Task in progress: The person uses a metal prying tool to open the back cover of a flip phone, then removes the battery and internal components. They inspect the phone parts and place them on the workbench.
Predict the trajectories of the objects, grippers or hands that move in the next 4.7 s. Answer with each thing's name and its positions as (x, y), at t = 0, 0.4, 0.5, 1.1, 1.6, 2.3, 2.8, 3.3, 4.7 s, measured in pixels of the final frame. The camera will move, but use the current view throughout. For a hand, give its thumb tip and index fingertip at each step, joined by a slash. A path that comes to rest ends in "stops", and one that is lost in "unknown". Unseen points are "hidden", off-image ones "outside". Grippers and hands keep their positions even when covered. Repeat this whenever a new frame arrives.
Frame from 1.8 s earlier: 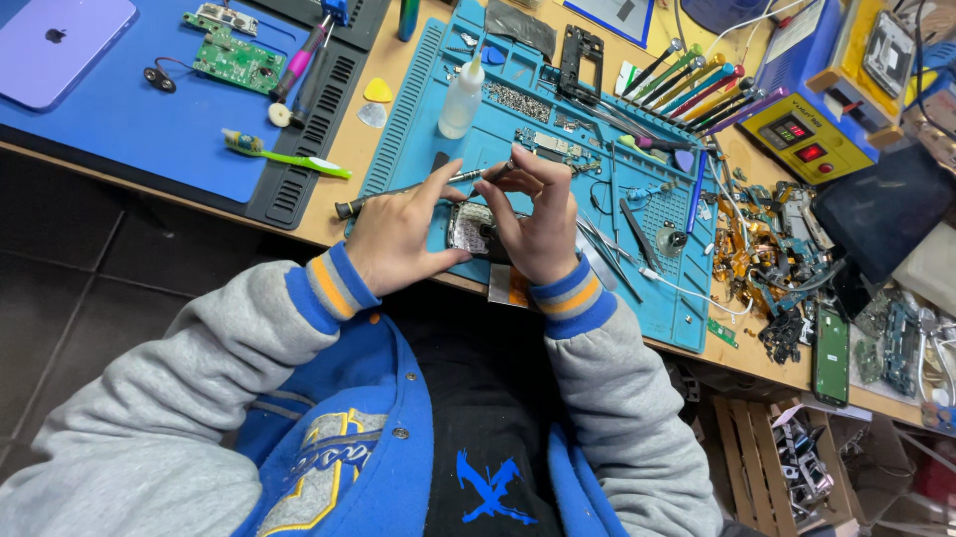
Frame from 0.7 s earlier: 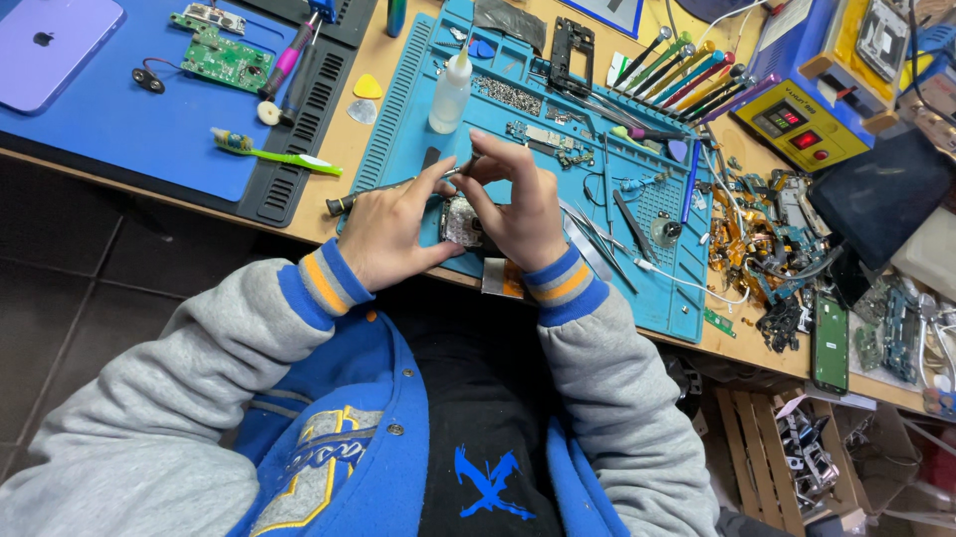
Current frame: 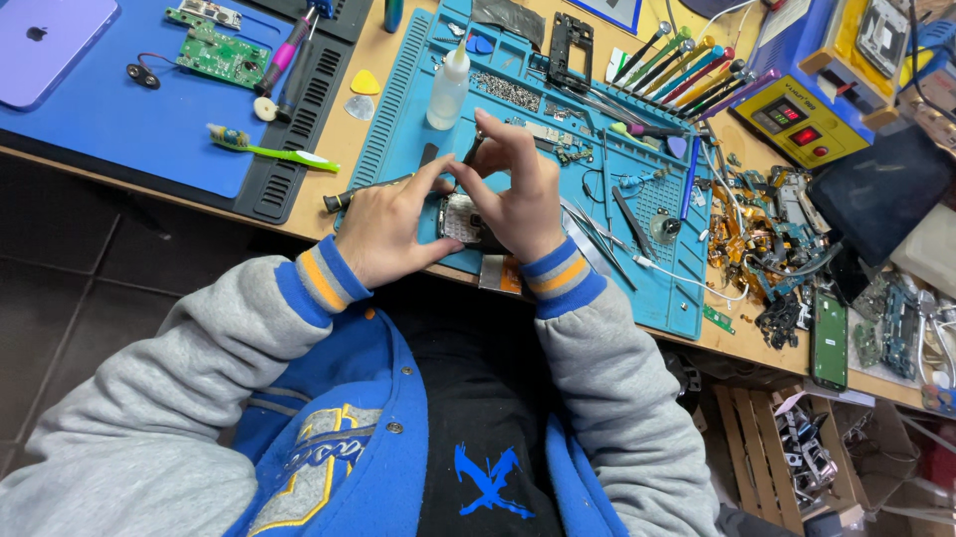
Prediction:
black precision screwdriver: (471, 154) (465, 156) (464, 160) (462, 162) (463, 167) (462, 168) (462, 168) (465, 165) (467, 208)
right hand: (454, 162)/(481, 115) (454, 164)/(466, 120) (458, 162)/(470, 123) (462, 158)/(467, 121) (468, 154)/(466, 127) (467, 155)/(462, 132) (465, 157)/(463, 128) (464, 158)/(473, 127) (450, 220)/(466, 193)

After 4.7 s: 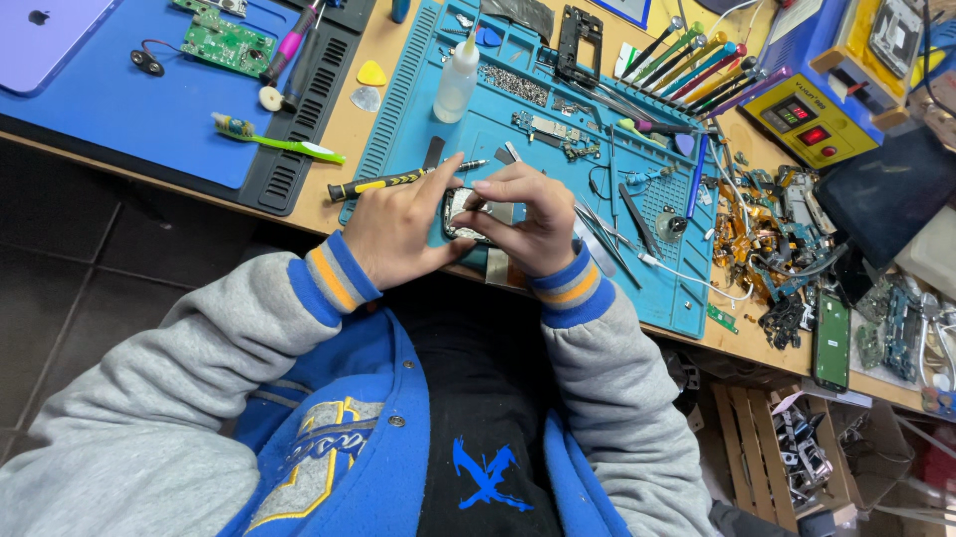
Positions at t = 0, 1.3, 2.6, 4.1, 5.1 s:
black precision screwdriver: (475, 203) (461, 218) (467, 212) (465, 211) (466, 203)
right hand: (458, 215)/(475, 188) (457, 221)/(463, 201) (467, 211)/(470, 193) (458, 213)/(476, 186) (459, 210)/(466, 170)

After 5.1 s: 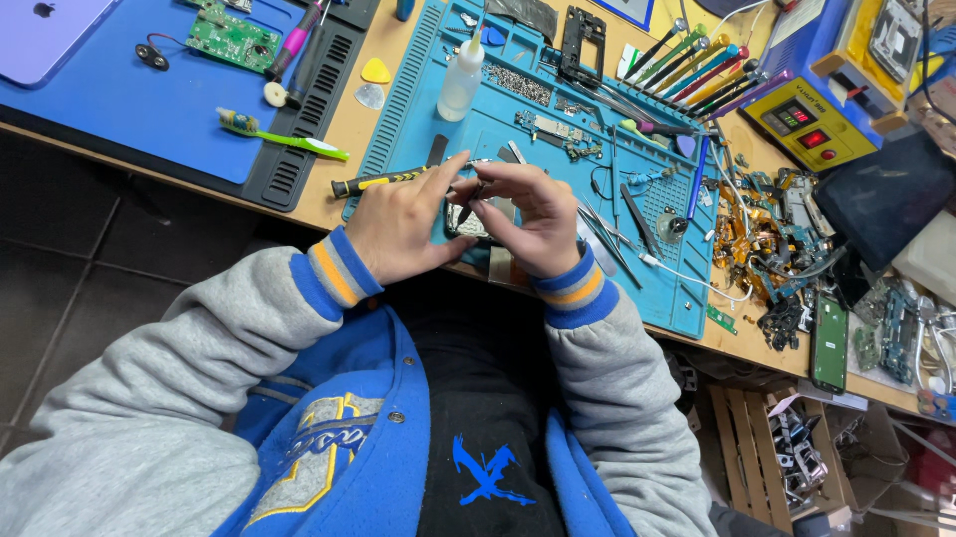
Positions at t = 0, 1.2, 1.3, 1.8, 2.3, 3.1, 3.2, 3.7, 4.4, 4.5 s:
black precision screwdriver: (472, 200) (624, 171) (653, 189) (675, 243) (643, 235) (590, 219) stops
black phone housing: (476, 218) (503, 221) (505, 221) (503, 220) (503, 220) (496, 220) (499, 220) (499, 220) (511, 169) (512, 166)
blue phone circuit board with keypad: (476, 219) (507, 220) (507, 220) (508, 220) (508, 220) (500, 219) (503, 220) (504, 221) (516, 169) (516, 166)
white and orange flat phone part: (505, 267) (505, 267) (505, 267) (505, 267) (505, 267) (511, 262) (517, 256) (515, 249) hidden hidden
left hand: (469, 245)/(468, 155) (478, 236)/(466, 233) (478, 235)/(468, 231) (564, 74)/(561, 82) (544, 164)/(535, 147) (473, 246)/(499, 169) (474, 244)/(501, 169) (475, 241)/(498, 180) (519, 165)/(544, 122) (517, 158)/(544, 121)
right hand: (464, 207)/(472, 167) (614, 163)/(647, 134) (638, 179)/(672, 153) (656, 224)/(683, 204) (602, 218)/(603, 208) (524, 264)/(516, 258) (532, 257)/(522, 252) (538, 246)/(531, 246) (529, 204)/(550, 158) (530, 194)/(551, 148)

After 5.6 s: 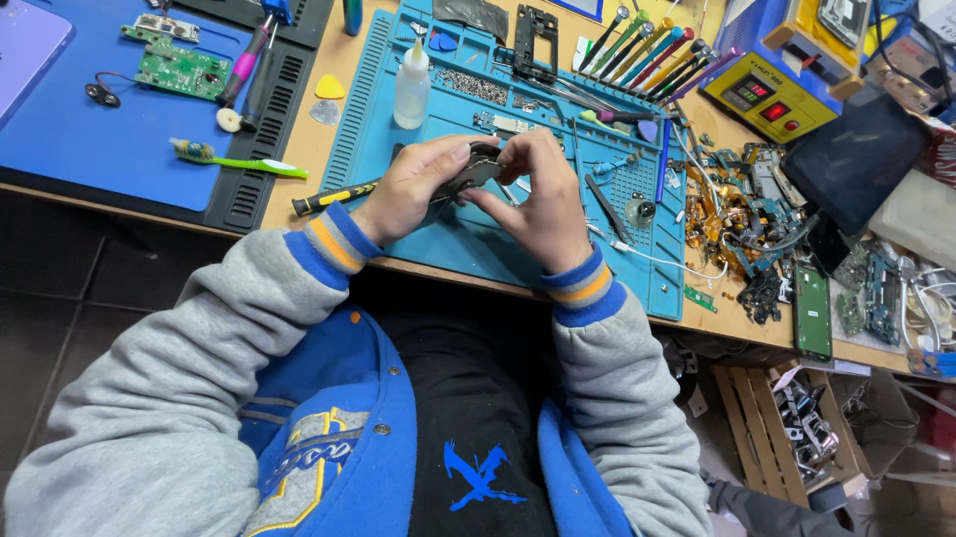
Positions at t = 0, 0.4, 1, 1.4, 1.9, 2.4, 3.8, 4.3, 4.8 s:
black phone housing: (468, 166) (465, 171) (467, 157) (442, 158) (432, 160) (434, 166) (444, 160) (451, 171) (422, 148)
blue phone circuit board with keypad: (472, 178) (465, 194) (467, 228) (475, 245) (484, 240) (482, 254) (604, 180) (609, 178) (599, 186)
left hand: (467, 147)/(497, 147) (473, 162)/(497, 151) (474, 164)/(494, 124) (436, 119)/(474, 112) (422, 113)/(464, 97) (414, 112)/(479, 115) (423, 115)/(425, 123) (445, 149)/(443, 111) (534, 223)/(547, 160)
right hand: (469, 182)/(501, 161) (485, 191)/(495, 187) (510, 221)/(509, 232) (513, 244)/(519, 252) (541, 251)/(527, 246) (525, 257)/(519, 260) (626, 209)/(637, 220) (636, 204)/(642, 208) (628, 205)/(631, 205)

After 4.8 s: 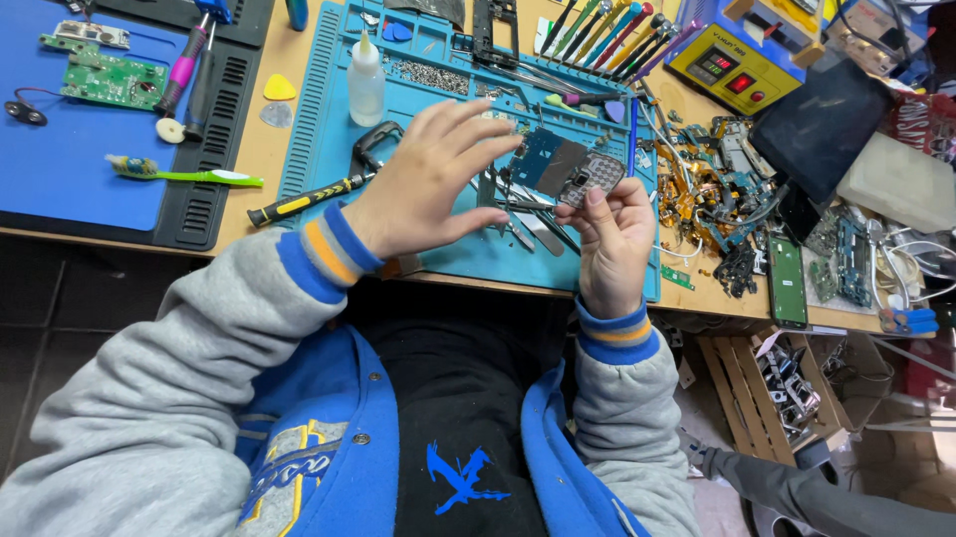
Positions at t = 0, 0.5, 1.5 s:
blue phone circuit board with keypad: (568, 170) (555, 191) (506, 242)
left hand: (503, 214)/(511, 147) (487, 178)/(491, 169) (483, 161)/(494, 170)
right hand: (598, 188)/(601, 188) (571, 216)/(588, 227) (544, 292)/(527, 284)

